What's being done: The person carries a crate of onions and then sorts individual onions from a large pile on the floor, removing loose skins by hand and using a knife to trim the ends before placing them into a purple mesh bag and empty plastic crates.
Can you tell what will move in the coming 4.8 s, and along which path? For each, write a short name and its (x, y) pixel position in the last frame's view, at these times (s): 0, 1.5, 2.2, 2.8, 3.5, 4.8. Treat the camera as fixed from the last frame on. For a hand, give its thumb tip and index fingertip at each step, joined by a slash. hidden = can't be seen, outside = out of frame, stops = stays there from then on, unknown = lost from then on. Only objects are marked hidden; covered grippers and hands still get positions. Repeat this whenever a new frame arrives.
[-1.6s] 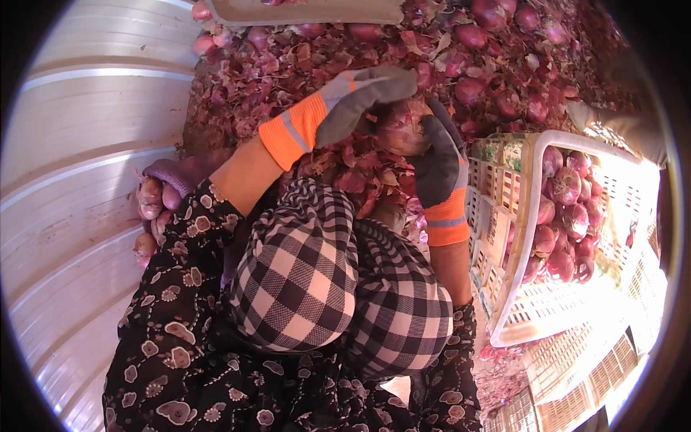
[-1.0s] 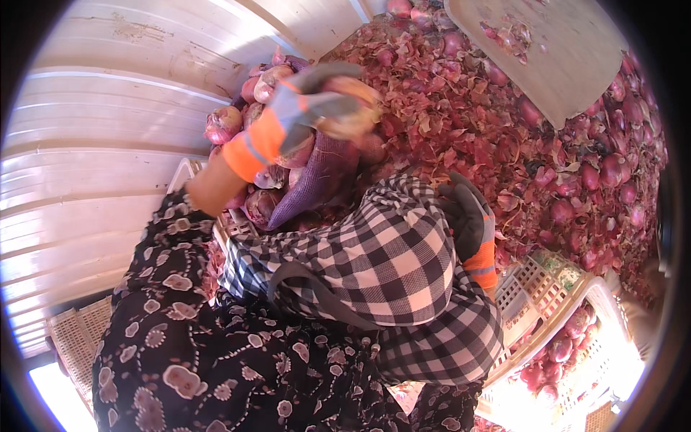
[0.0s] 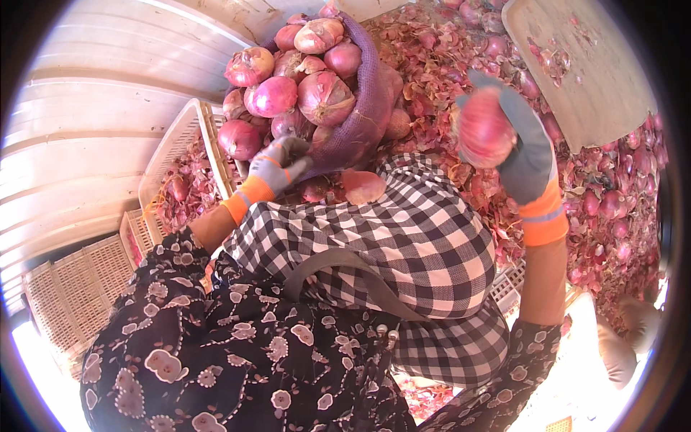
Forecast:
red onion: hidden (563, 220) (534, 237) (539, 207) (541, 217) (176, 122)
small red onion: hidden (571, 203) (556, 194) hidden hidden hidden
left hand: (308, 162)/(306, 143) (572, 197)/(578, 188) (550, 206)/(565, 179) (558, 182)/(553, 181) (548, 210)/(554, 194) (177, 100)/(182, 80)
right hand: (515, 95)/(481, 77) (557, 210)/(568, 230) (534, 241)/(546, 232) (548, 220)/(556, 214) (558, 232)/(550, 209) (542, 245)/(548, 237)

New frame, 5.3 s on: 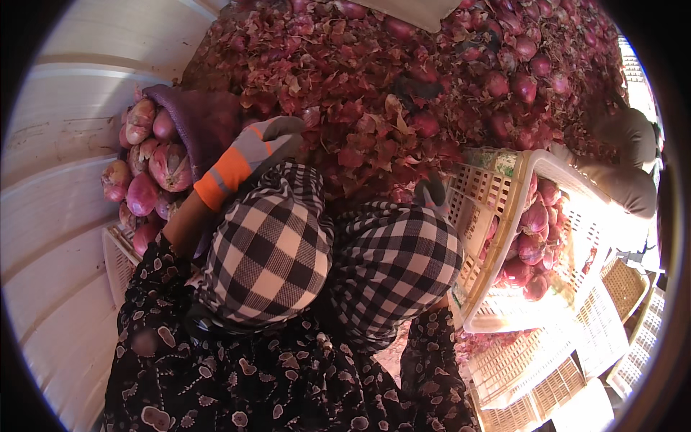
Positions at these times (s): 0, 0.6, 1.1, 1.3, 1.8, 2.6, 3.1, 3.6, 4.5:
beige plastic scoop tray: (410, 11) (410, 11) (410, 11) (410, 11) (410, 11) (410, 11) (410, 11) (410, 11) outside
red onion: (425, 123) (458, 114) (465, 160) (479, 166) (562, 283) hidden hidden hidden hidden
red onion: hidden hidden hidden (425, 91) (519, 191) hidden hidden hidden hidden
red onion: hidden (412, 32) (412, 32) (412, 32) (412, 32) (412, 32) (411, 50) (412, 163) (578, 231)
left hand: (295, 139)/(303, 129) (428, 56)/(423, 40) (425, 102)/(434, 71) (431, 68)/(438, 77) (413, 76)/(408, 90) (391, 43)/(379, 30) (407, 33)/(408, 33) (371, 39)/(368, 43) (286, 65)/(300, 53)
right hand: (418, 187)/(432, 178) (438, 137)/(455, 124) (458, 175)/(453, 154) (438, 178)/(442, 144) (534, 231)/(498, 181) (490, 223)/(527, 196) (517, 229)/(548, 212) (427, 162)/(421, 146) (564, 206)/(563, 162)

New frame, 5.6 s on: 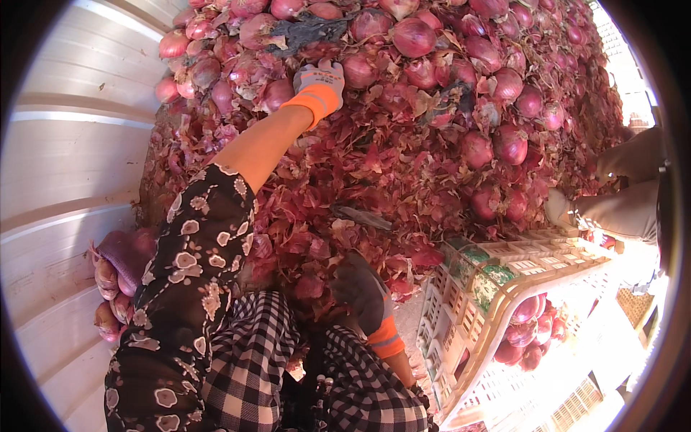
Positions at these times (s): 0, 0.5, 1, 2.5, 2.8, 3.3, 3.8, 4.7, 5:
red onion with dry stem: hidden (372, 240) (348, 279) hidden hidden hidden hidden hidden hidden
red onion: (421, 72) (421, 72) (421, 72) (421, 72) (421, 72) (421, 72) (425, 164) (408, 317) hidden
left hand: (336, 99)/(329, 73) (385, 125)/(378, 120) (407, 49)/(404, 15) (330, 132)/(334, 114) (365, 65)/(342, 54) (337, 90)/(329, 73) (426, 92)/(432, 61) (441, 259)/(435, 256) (344, 210)/(352, 198)
right hand: (365, 273)/(349, 257) (405, 216)/(375, 201) (372, 248)/(353, 222) (498, 359)/(541, 328) (455, 353)/(477, 324) (460, 355)/(484, 327) (453, 360)/(476, 332) (439, 401)/(516, 340) (500, 357)/(527, 342)

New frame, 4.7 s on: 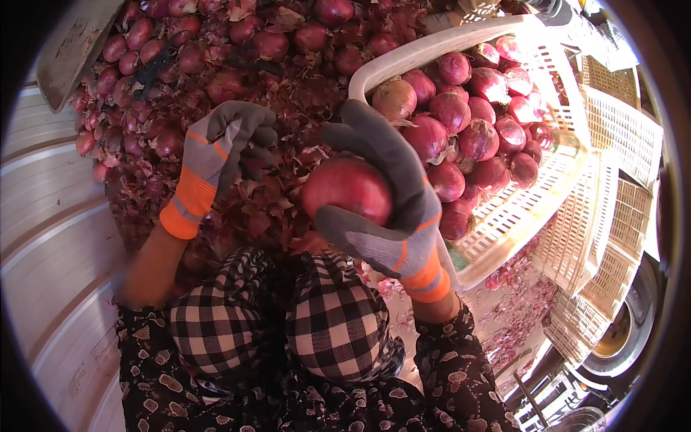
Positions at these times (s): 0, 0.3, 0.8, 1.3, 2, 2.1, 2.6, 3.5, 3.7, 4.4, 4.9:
purple mesh bag of onions: (117, 295) (117, 295) (117, 295) (117, 295) (117, 295) (117, 295) (148, 351) (174, 332) (174, 332) (174, 329) (176, 322)
large papery red onion: hidden hidden hidden (203, 85) (232, 147) (228, 150) (207, 151) (182, 175) (152, 207) (157, 239) (157, 321)
round deep red onion: hidden hidden hidden hidden hidden hidden (184, 389) (196, 360) (197, 357) (200, 370) (200, 370)
left hand: (251, 114)/(266, 118) (224, 147)/(229, 137) (196, 52)/(180, 57) (177, 85)/(195, 74) (231, 199)/(216, 171) (230, 206)/(212, 174) (211, 360)/(186, 350) (183, 359)/(164, 359) (172, 362)/(163, 361) (238, 355)/(219, 349) (231, 342)/(222, 340)
right hand: (322, 225)/(356, 111) (474, 179)/(496, 149) (388, 179)/(400, 131) (388, 161)/(399, 111) (237, 117)/(225, 105) (235, 119)/(223, 105) (190, 135)/(179, 118) (166, 167)/(150, 142) (157, 220)/(116, 174) (144, 245)/(110, 208) (127, 320)/(124, 301)

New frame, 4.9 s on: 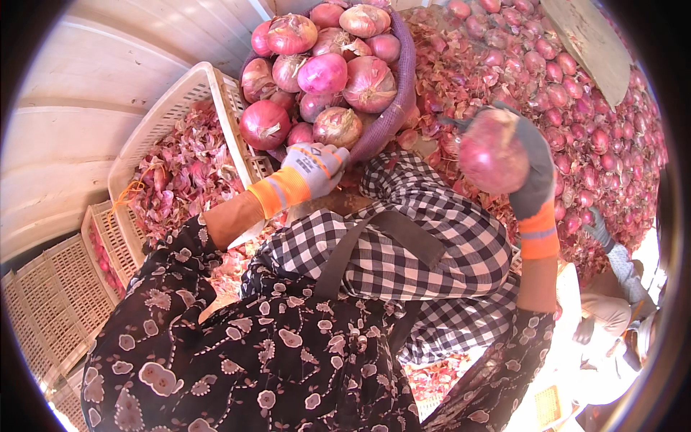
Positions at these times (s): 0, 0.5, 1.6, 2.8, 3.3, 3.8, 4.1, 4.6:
purple mesh bag of onions: (329, 86) (332, 92) (334, 90) (324, 99) (331, 89) (336, 87) (336, 96) (334, 101)
large papery red onion: (493, 151) (420, 177) (446, 169) (409, 155) (344, 127) stops
round deep red onion: (265, 124) (265, 124) (265, 124) (265, 124) (265, 124) (267, 128) (269, 130) (279, 94)
left hand: (338, 174)/(336, 161) (345, 175)/(345, 166) (391, 155)/(388, 141) (322, 188)/(319, 168) (317, 197)/(321, 176) (330, 199)/(339, 183) (321, 207)/(323, 177) (279, 191)/(299, 173)
right hand: (525, 135)/(508, 110) (388, 160)/(388, 124) (415, 158)/(402, 117) (396, 151)/(391, 120) (334, 139)/(314, 103) (265, 147)/(232, 114) (273, 148)/(246, 85) (257, 103)/(276, 46)

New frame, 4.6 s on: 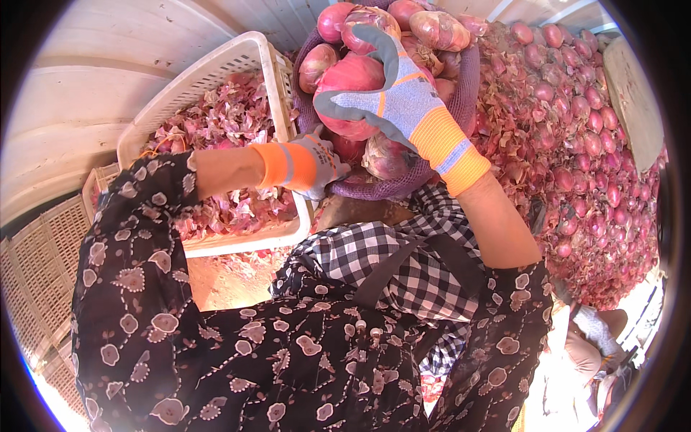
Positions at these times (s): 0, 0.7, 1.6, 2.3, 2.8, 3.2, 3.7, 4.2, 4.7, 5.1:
purple mesh bag of onions: (389, 103) (379, 98) (380, 98) (377, 97) (470, 100) (465, 99) (450, 91) (469, 92) (467, 99) (507, 121)
glossy pink-red onion: hidden hidden hidden hidden (504, 51) (504, 51) (480, 24) (533, 35) (491, 60) hidden
left hand: (316, 190)/(339, 173) (336, 182)/(339, 178) (338, 19)/(350, 16) outside (514, 19)/(508, 13) (505, 17)/(500, 14) (483, 10)/(494, 12) (506, 2)/(508, 9) (493, 27)/(494, 21) (593, 90)/(589, 85)
right hand: (328, 103)/(356, 37) (326, 131)/(331, 97) (475, 56)/(480, 50) (513, 85)/(508, 78) (552, 174)/(550, 160) (545, 107)/(565, 71) (485, 41)/(492, 15) (559, 36)/(544, 20) (492, 120)/(496, 87) (576, 182)/(580, 174)

